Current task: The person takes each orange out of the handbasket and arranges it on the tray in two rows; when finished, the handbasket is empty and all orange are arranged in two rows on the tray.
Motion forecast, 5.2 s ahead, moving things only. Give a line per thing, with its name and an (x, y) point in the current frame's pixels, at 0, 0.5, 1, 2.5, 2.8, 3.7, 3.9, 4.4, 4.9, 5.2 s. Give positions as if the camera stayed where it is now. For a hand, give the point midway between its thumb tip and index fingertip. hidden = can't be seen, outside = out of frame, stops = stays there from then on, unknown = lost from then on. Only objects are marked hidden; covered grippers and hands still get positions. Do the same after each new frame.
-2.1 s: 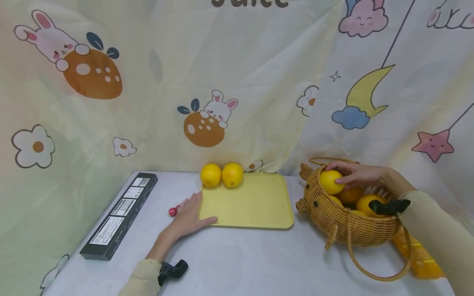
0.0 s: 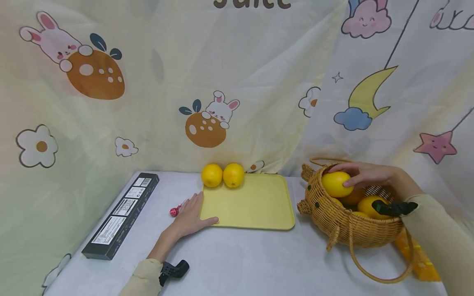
yellow orange: (337, 183) (345, 179) (352, 140) (274, 157) (266, 160) (257, 169) (257, 171) (256, 175) stops
right hand: (339, 179) (349, 170) (359, 132) (279, 148) (272, 151) (260, 163) (258, 165) (257, 169) (256, 169) (259, 165)

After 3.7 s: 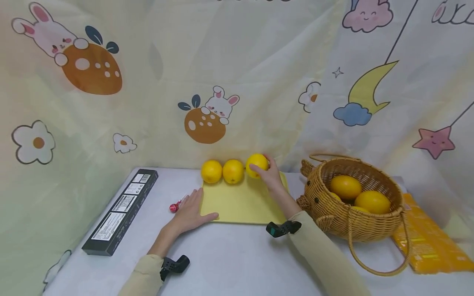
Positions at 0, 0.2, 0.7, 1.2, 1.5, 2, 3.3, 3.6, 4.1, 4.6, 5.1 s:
right hand: (259, 159) (258, 161) (256, 165) (255, 165) (259, 161) (266, 165) (339, 175) (336, 177) (333, 181) (333, 184) (333, 186)

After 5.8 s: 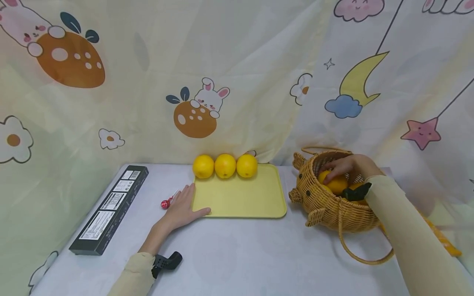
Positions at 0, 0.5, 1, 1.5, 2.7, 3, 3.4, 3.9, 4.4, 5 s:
darker yellow orange: (333, 182) (334, 182) (332, 182) (333, 182) (335, 178) (336, 176) (333, 169) (318, 142) (297, 129) (273, 143)
right hand: (326, 177) (324, 177) (324, 177) (324, 179) (324, 177) (327, 174) (329, 160) (319, 127) (295, 119) (270, 138)

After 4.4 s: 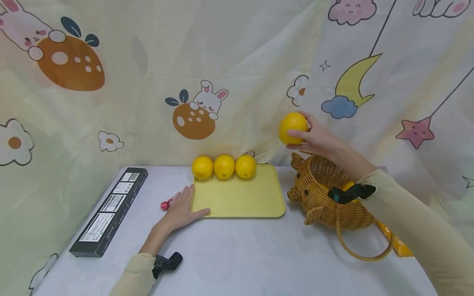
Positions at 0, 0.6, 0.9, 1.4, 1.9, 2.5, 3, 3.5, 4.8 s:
darker yellow orange: (294, 129) (271, 143) (270, 154) (268, 164) (267, 167) stops
right hand: (292, 119) (268, 138) (266, 149) (264, 159) (264, 159) (291, 161) (322, 166) (327, 178) (311, 190)

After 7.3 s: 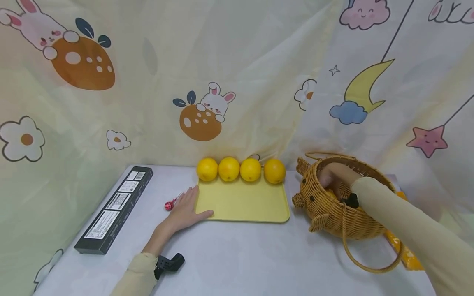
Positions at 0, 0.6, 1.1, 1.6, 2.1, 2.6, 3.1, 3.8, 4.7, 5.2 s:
yellow orange: hidden (338, 185) (332, 154) (303, 161) (275, 186) (249, 187) (232, 182) (214, 187) (204, 188) (203, 187)

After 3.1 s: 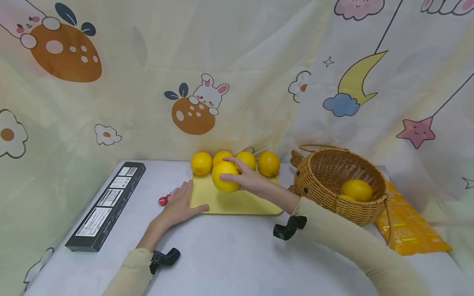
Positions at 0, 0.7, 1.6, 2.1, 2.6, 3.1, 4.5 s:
yellow orange: (227, 177) (208, 182) (198, 183) stops
right hand: (223, 168) (206, 175) (197, 174) (197, 172) (205, 173) (243, 203) (328, 184)

